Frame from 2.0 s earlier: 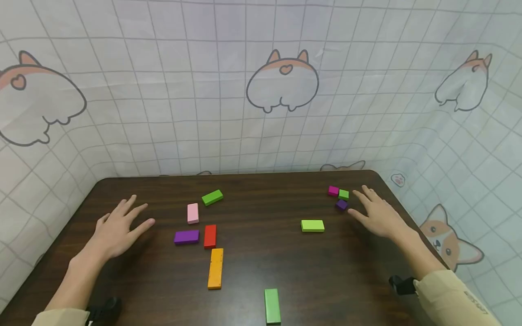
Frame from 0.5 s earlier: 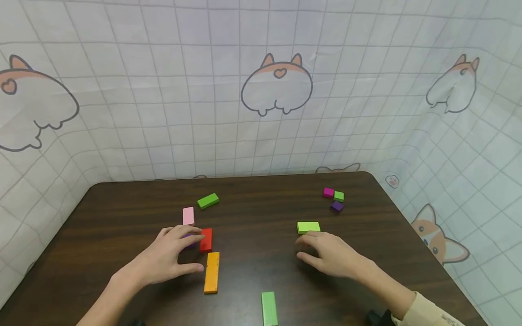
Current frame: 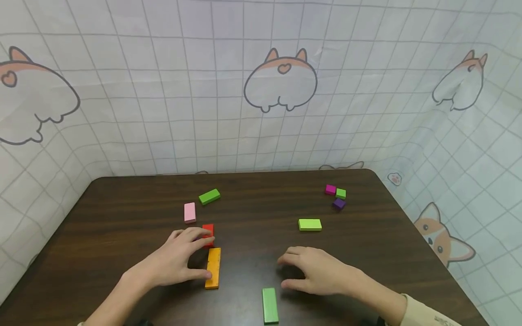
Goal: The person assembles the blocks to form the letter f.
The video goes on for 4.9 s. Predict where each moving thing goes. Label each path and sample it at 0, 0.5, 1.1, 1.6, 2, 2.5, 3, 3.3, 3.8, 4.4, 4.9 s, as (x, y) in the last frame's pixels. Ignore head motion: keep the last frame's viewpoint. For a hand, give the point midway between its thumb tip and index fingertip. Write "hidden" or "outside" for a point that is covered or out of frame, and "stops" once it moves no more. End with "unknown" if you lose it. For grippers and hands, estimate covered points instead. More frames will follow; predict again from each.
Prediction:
long light green block: (270, 305) (270, 305) (271, 301) (269, 297) (262, 288) stops
long orange block: (213, 268) (213, 268) (213, 268) (213, 268) (213, 268) (213, 268) (213, 268) (213, 268) (216, 267) (227, 257) (240, 253)
left hand: (215, 254) (220, 259) (223, 262) (222, 263) (222, 263) (221, 262) (221, 263) (221, 263) (224, 262) (232, 251) (245, 248)
right hand: (279, 270) (273, 288) (271, 297) (269, 291) (262, 282) (261, 286) (268, 293) stops

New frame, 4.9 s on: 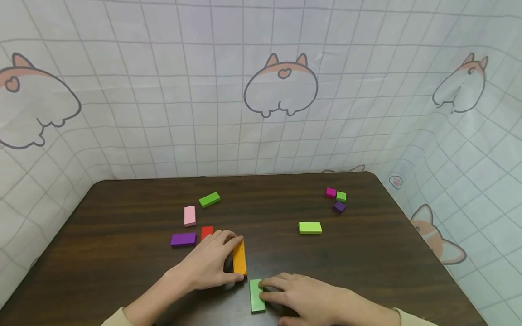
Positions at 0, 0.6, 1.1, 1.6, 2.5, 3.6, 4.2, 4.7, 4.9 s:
long orange block: (239, 258) (249, 259) (253, 259) stops
left hand: (244, 253) (253, 255) (256, 255) (257, 257) (256, 260) (255, 260) (231, 239) (212, 233) (211, 234)

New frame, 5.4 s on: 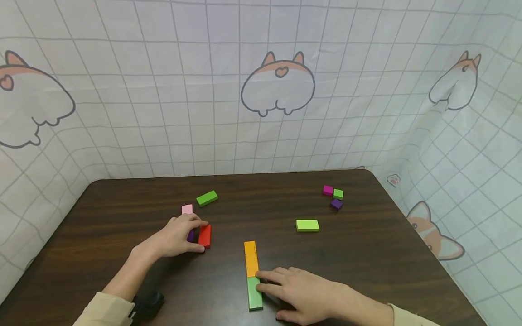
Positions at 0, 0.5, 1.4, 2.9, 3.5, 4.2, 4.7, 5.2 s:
red block: (205, 235) (207, 235) (219, 228) (248, 229) (249, 232) stops
left hand: (209, 235) (212, 233) (222, 226) (250, 227) (251, 230) (252, 230) (252, 230) (252, 239)
right hand: (264, 295) (264, 295) (263, 295) (265, 297) (264, 296) (264, 296) (264, 295) (284, 248)

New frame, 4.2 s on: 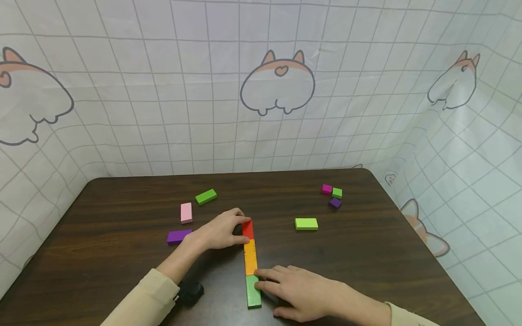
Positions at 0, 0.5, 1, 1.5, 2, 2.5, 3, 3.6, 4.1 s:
lime yellow-green block: (306, 224) (306, 224) (306, 224) (306, 224) (305, 225) (307, 226) (293, 220) (274, 222) (267, 226)
left hand: (251, 228) (251, 228) (251, 237) (252, 254) unknown
right hand: (262, 293) (262, 292) (282, 245) (297, 227) (302, 223) (304, 224) (290, 219) (272, 221) (265, 224)

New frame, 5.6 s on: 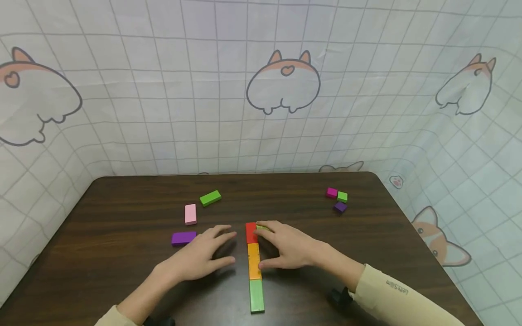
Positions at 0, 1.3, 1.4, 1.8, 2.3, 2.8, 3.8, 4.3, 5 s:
purple rectangular block: (184, 237) (185, 239) (184, 239) (185, 238) (190, 238) (203, 232) (228, 227) (233, 228) (233, 230)
left hand: (236, 243) (189, 234) (188, 234) (190, 235) (195, 237) (206, 231) (230, 227) (235, 227) (236, 229)
right hand: (255, 244) (251, 258) stops

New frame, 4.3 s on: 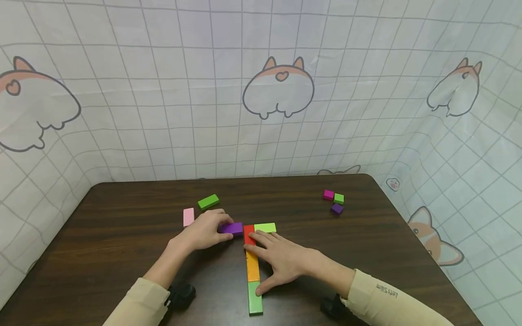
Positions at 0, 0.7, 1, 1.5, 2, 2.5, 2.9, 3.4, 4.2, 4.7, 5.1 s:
light pink block: (188, 216) (188, 216) (188, 216) (188, 216) (188, 216) (188, 216) (189, 216) (188, 213) (189, 213) (190, 211) (198, 208)
left hand: (234, 229) (234, 231) (234, 232) (234, 228) (215, 217) (198, 211) (197, 212) (196, 211) (196, 213) (197, 210) (204, 209)

